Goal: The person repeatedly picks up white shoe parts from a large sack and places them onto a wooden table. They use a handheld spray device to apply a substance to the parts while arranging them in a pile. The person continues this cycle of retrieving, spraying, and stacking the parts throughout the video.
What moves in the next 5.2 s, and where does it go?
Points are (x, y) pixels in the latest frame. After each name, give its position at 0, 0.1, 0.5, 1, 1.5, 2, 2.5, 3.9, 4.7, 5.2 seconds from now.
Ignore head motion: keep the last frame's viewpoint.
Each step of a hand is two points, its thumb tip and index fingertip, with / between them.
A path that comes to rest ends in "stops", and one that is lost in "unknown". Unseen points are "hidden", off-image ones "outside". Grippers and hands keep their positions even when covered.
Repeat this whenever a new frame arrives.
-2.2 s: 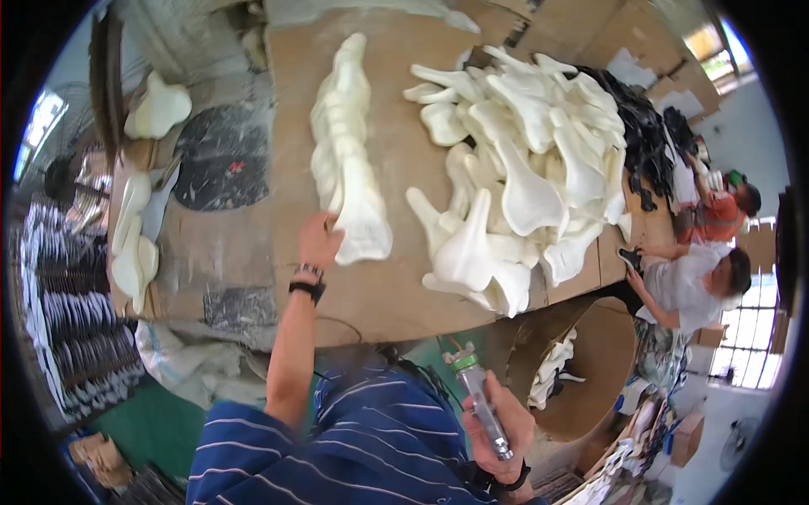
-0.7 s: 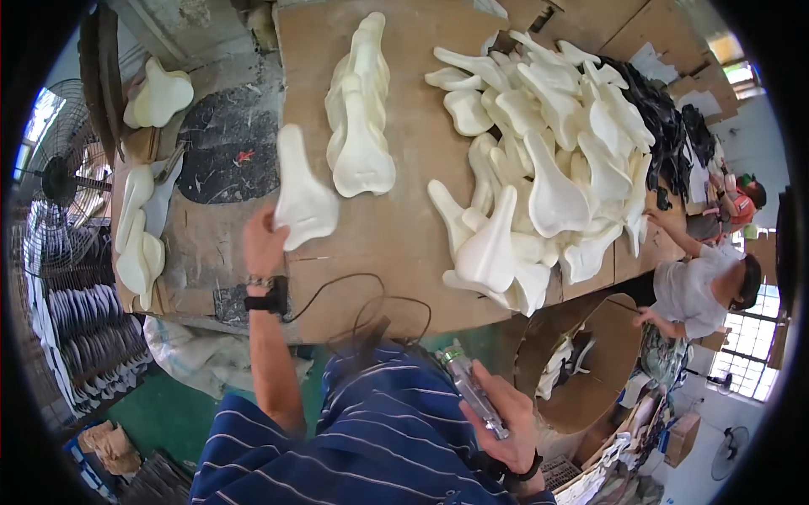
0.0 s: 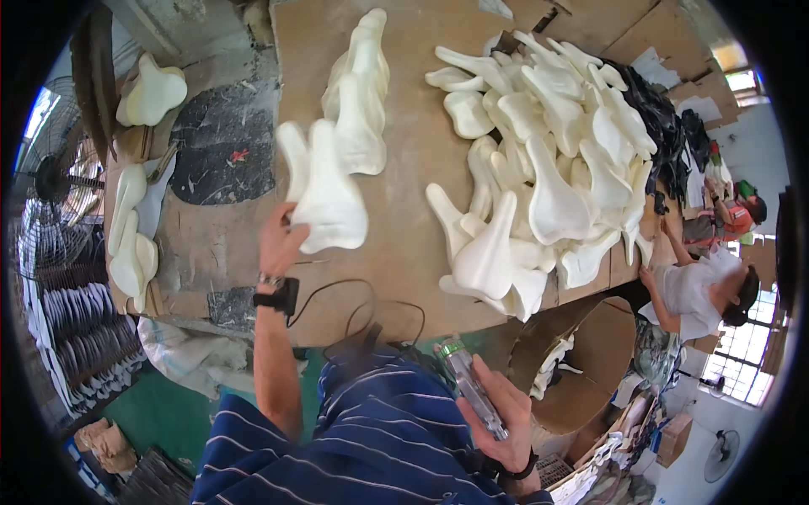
metal spray gun with green collar: (471, 389) (468, 386) (504, 387) (490, 388) (509, 386) (473, 375) (493, 364) (467, 341) (483, 340) (496, 369)
small bunch of white foam saddle pads: (326, 198) (298, 216) (329, 185) (528, 110) hidden hidden hidden hidden hidden hidden
small bunch of white foam saddle pads: (358, 74) (358, 74) (358, 74) (358, 74) (358, 74) (358, 74) (358, 80) (314, 83) (363, 67) (577, 99)
left hand: (305, 228)/(297, 208) (282, 244)/(271, 223) (302, 208)/(299, 187) (502, 117)/(488, 89) (600, 204)/(607, 187) (296, 190)/(293, 181) (339, 119)/(329, 102) (303, 154)/(293, 138) (343, 97)/(342, 72) (487, 111)/(475, 85)
right hand: (465, 401)/(477, 360) (461, 397)/(473, 354) (480, 396)/(510, 350) (472, 393)/(507, 353) (488, 392)/(527, 354) (460, 388)/(479, 343) (471, 374)/(503, 326) (447, 355)/(472, 302) (459, 349)/(489, 301) (478, 373)/(517, 338)

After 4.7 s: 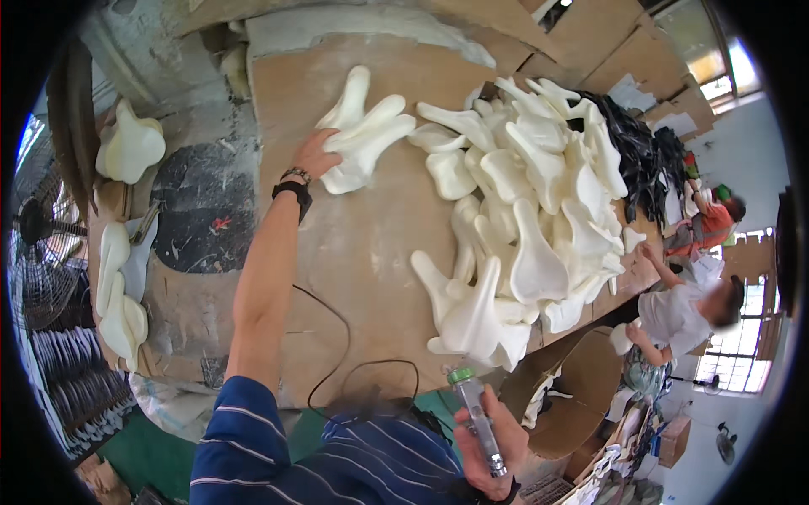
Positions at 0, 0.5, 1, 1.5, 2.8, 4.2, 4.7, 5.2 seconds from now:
metal spray gun with green collar: (478, 419) (489, 436) (514, 446) (451, 448) (463, 425) (509, 453) (505, 438) (420, 452)
small bunch of white foam saddle pads: (362, 149) (503, 175) hidden hidden hidden hidden hidden hidden
white foam saddle pad: (348, 106) (348, 106) (348, 106) (348, 106) (383, 164) hidden hidden hidden
left hand: (335, 160)/(333, 132) (484, 195)/(471, 162) (569, 301)/(574, 272) (315, 324)/(311, 306) (347, 181)/(348, 162) (649, 348)/(672, 307) (399, 418)/(391, 401) (318, 454)/(316, 455)
right hand: (457, 427)/(483, 387) (472, 439)/(507, 410) (495, 451)/(528, 427) (442, 456)/(460, 426) (445, 437)/(470, 395) (501, 462)/(522, 442) (501, 445)/(511, 426) (417, 465)/(414, 440)

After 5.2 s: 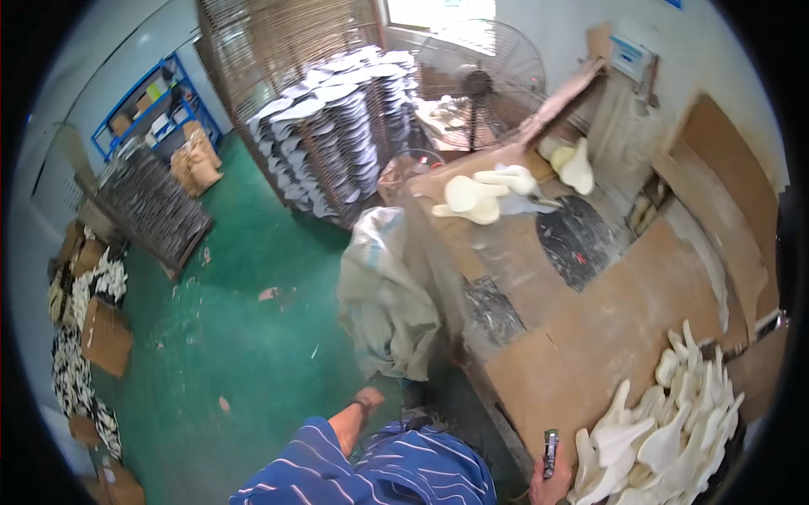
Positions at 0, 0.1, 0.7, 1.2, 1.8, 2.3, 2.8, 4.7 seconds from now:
metal spray gun with green collar: (550, 453) (542, 435) (526, 329) hidden hidden hidden hidden (548, 282)
left hand: (383, 406)/(376, 405) (368, 416)/(362, 417) (356, 393)/(353, 391) (362, 411)/(360, 409) (358, 400)/(355, 402) (354, 416)/(355, 422) (317, 395)/(319, 394) (320, 358)/(324, 358)
right hand: (538, 459)/(556, 444) (534, 445)/(549, 433) (531, 339)/(541, 326) (550, 290)/(564, 290) (496, 177)/(495, 176) (484, 282)/(490, 275) (395, 333)/(400, 326) (447, 329)/(452, 332)

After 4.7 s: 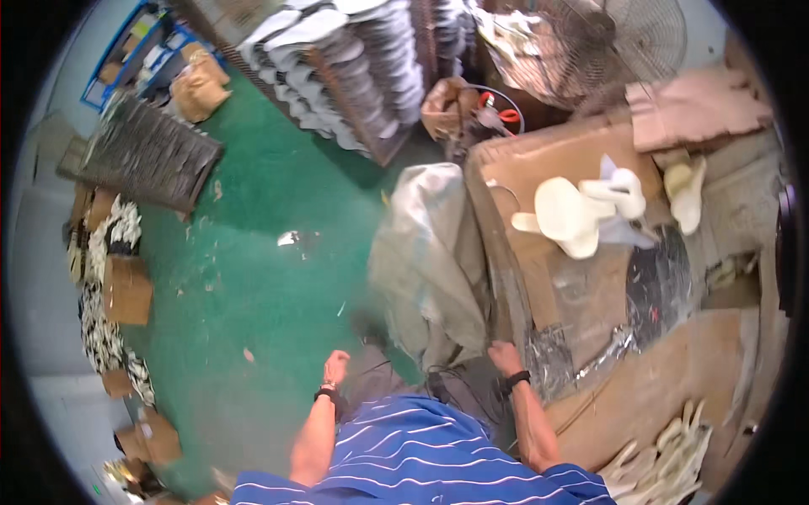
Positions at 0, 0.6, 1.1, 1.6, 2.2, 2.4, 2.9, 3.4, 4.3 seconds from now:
large woven sack with blue stripe: (427, 268) (427, 268) (442, 253) (437, 237) (453, 250) (448, 249) (433, 243) stops
long nested stack of white foam saddle pads: hidden hidden (439, 225) hidden hidden hidden hidden (424, 248) hidden
left hand: (344, 362)/(348, 360) (389, 310)/(387, 310) (403, 201)/(407, 196) (432, 216)/(443, 215) (429, 197)/(434, 169) unknown
right hand: (491, 349)/(494, 349) (430, 332)/(420, 342) (490, 215)/(487, 212) (490, 179)/(484, 172) (438, 225)/(442, 221) (429, 283)/(439, 282) (454, 297)/(450, 301) (468, 293)/(469, 292) (442, 283)/(443, 286)

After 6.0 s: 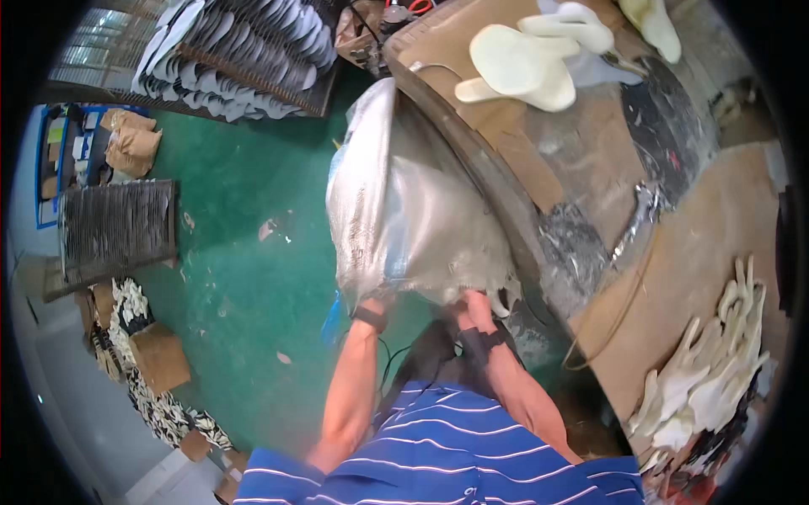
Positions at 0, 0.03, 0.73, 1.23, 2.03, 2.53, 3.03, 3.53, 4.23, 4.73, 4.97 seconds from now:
metal spray gun with green collar: (641, 215) (641, 215) (641, 215) (641, 215) (641, 215) (641, 215) (641, 215) (641, 215) (634, 194) (629, 192) (645, 202)
long nested stack of white foam saddle pads: hidden hidden (441, 335) (616, 359) (637, 285) (655, 298) (682, 298) (708, 294) (707, 265) (700, 273) (700, 273)
left hand: (399, 283)/(380, 273) (405, 282)/(386, 272) (418, 370)/(369, 327) (578, 412)/(572, 361) (626, 231)/(599, 206) (669, 236)/(653, 220) (718, 247)/(710, 247) (760, 251)/(747, 255) (607, 228)/(609, 202) (605, 212)/(603, 190) (625, 224)/(619, 217)
right hand: (460, 283)/(462, 278) (463, 288)/(467, 282) (475, 375)/(484, 364) (606, 417)/(616, 385) (649, 359)/(671, 345) (650, 354)/(674, 334) (664, 346)/(683, 331) (696, 317)/(705, 322) (682, 300)/(698, 313) (641, 382)/(651, 385) (634, 403)/(640, 402)

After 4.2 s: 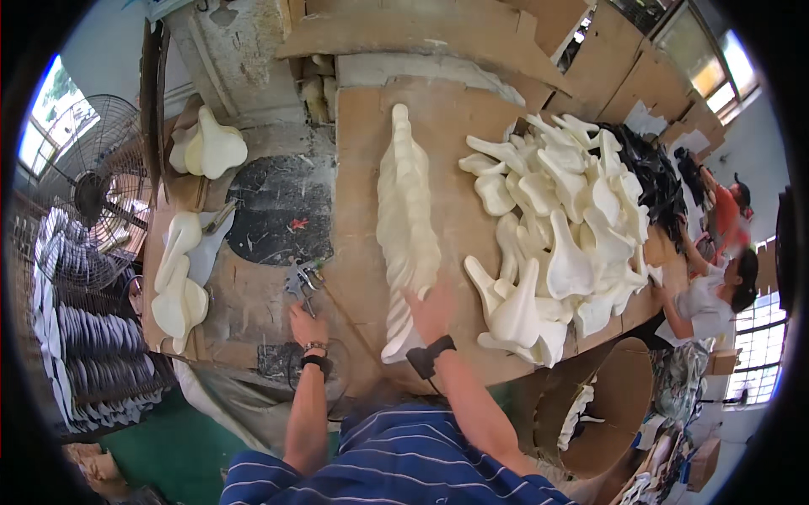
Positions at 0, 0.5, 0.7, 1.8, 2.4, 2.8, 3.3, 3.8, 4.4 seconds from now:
metal spray gun with green collar: (302, 282) (302, 281) (308, 278) (593, 452) outside outside outside outside outside
white foam saddle pad: hidden (405, 337) (405, 337) (405, 337) (405, 337) (408, 335) (418, 327) (392, 347) (425, 345)
left hand: (319, 316)/(300, 304) (309, 309)/(294, 299) (321, 303)/(316, 302) (321, 468)/(318, 466) (339, 394)/(336, 384) (379, 342)/(377, 320) (387, 330)/(383, 314) (361, 357)/(356, 340) (392, 348)/(391, 332)
right hand: (406, 291)/(442, 270) (461, 368)/(485, 351) (476, 384)/(490, 371) (579, 452)/(582, 441) outside/(526, 497) outside/(518, 499) outside/(515, 500) outside/(509, 493) outside/(526, 491)

